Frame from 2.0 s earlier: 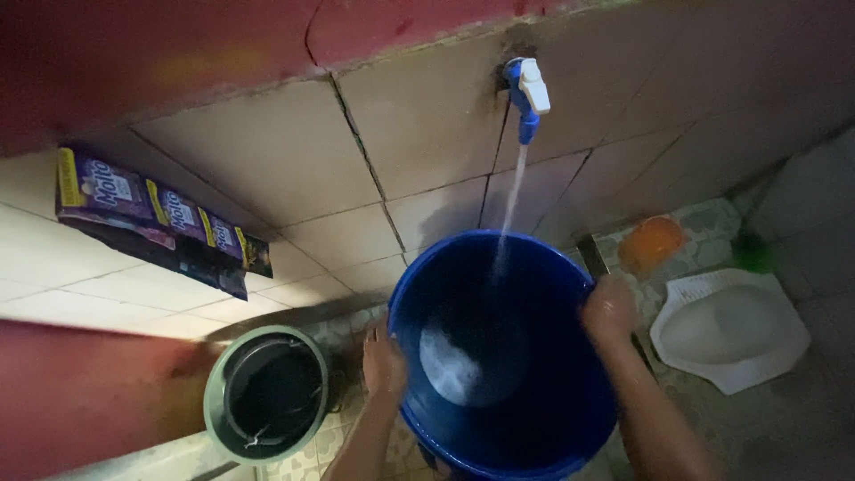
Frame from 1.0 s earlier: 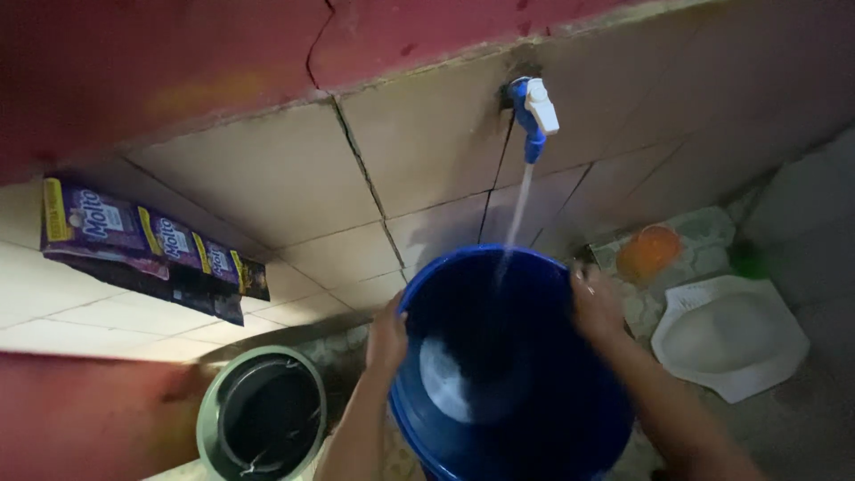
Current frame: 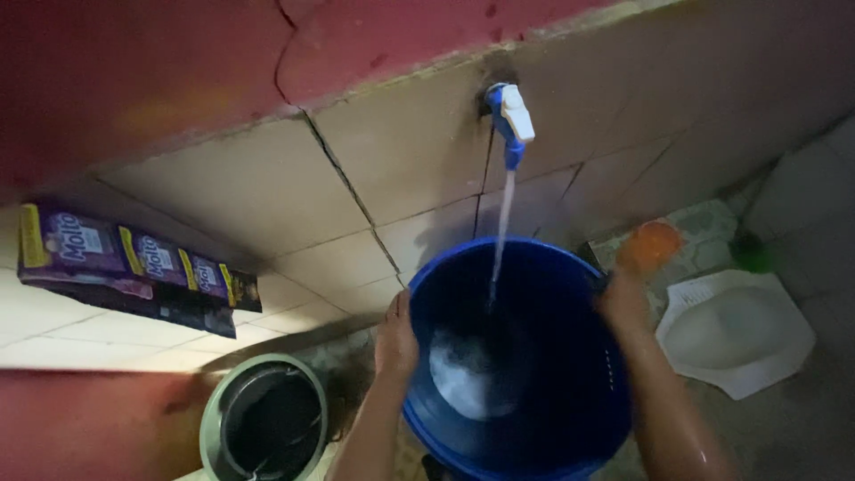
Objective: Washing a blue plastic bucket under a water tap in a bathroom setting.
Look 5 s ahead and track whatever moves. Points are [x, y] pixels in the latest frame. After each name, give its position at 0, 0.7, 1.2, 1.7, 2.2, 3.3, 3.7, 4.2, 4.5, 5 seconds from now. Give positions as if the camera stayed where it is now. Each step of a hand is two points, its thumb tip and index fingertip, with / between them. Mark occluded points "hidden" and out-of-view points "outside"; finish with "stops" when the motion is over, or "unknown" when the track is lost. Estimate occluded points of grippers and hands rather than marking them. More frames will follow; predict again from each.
blue plastic bucket: [514, 361] [515, 366] [514, 362] [516, 363] outside stops
steel wool scrubber: hidden hidden hidden hidden [487, 252] [414, 319] [208, 348] [12, 360] outside outside
white handle of blue tap: [516, 114] [516, 114] [516, 114] [516, 114] [518, 138] [443, 127] stops
left hand: [397, 333]/[404, 291] [394, 332]/[399, 288] [416, 301]/[414, 278] [479, 161]/[465, 124] [536, 155]/[527, 130] [270, 360]/[257, 325] [121, 429]/[112, 394] outside outside outside
right hand: [603, 283]/[603, 277] [491, 248]/[494, 241] [601, 330]/[627, 313] [610, 328]/[622, 312] [485, 266]/[491, 239] [403, 352]/[391, 309] [164, 417]/[137, 368] outside outside outside

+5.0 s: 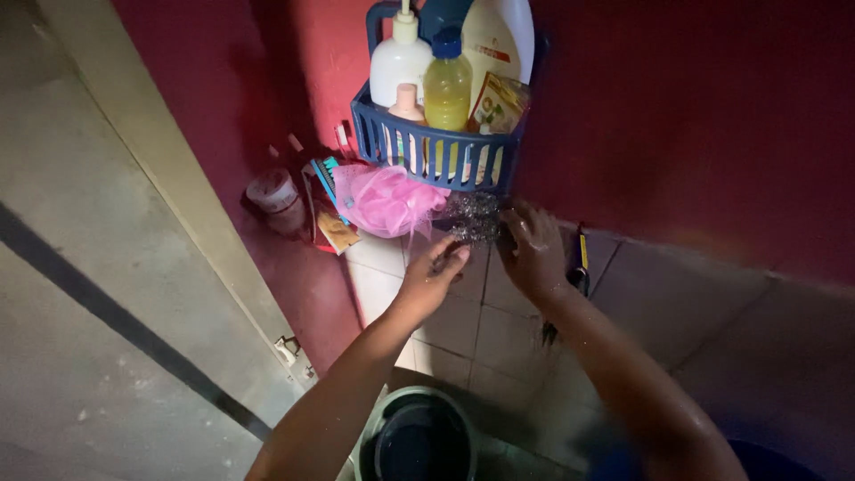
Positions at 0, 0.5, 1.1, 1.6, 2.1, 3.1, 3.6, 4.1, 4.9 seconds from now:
steel wool scrubber: [473, 218] [523, 191] [523, 191] [523, 191] [523, 191] [523, 191] hidden hidden hidden
left hand: [460, 253]/[458, 237] [443, 270]/[445, 252] [415, 279]/[412, 266] [392, 291]/[380, 284] [388, 301]/[377, 297] [690, 371]/[688, 363] outside outside outside
right hand: [502, 234]/[505, 208] [507, 218]/[509, 209] [528, 232]/[527, 216] [490, 296]/[486, 287] [517, 316]/[512, 310] [763, 445]/[760, 438] outside/[828, 477] [783, 445]/[780, 442] [769, 408]/[762, 408]

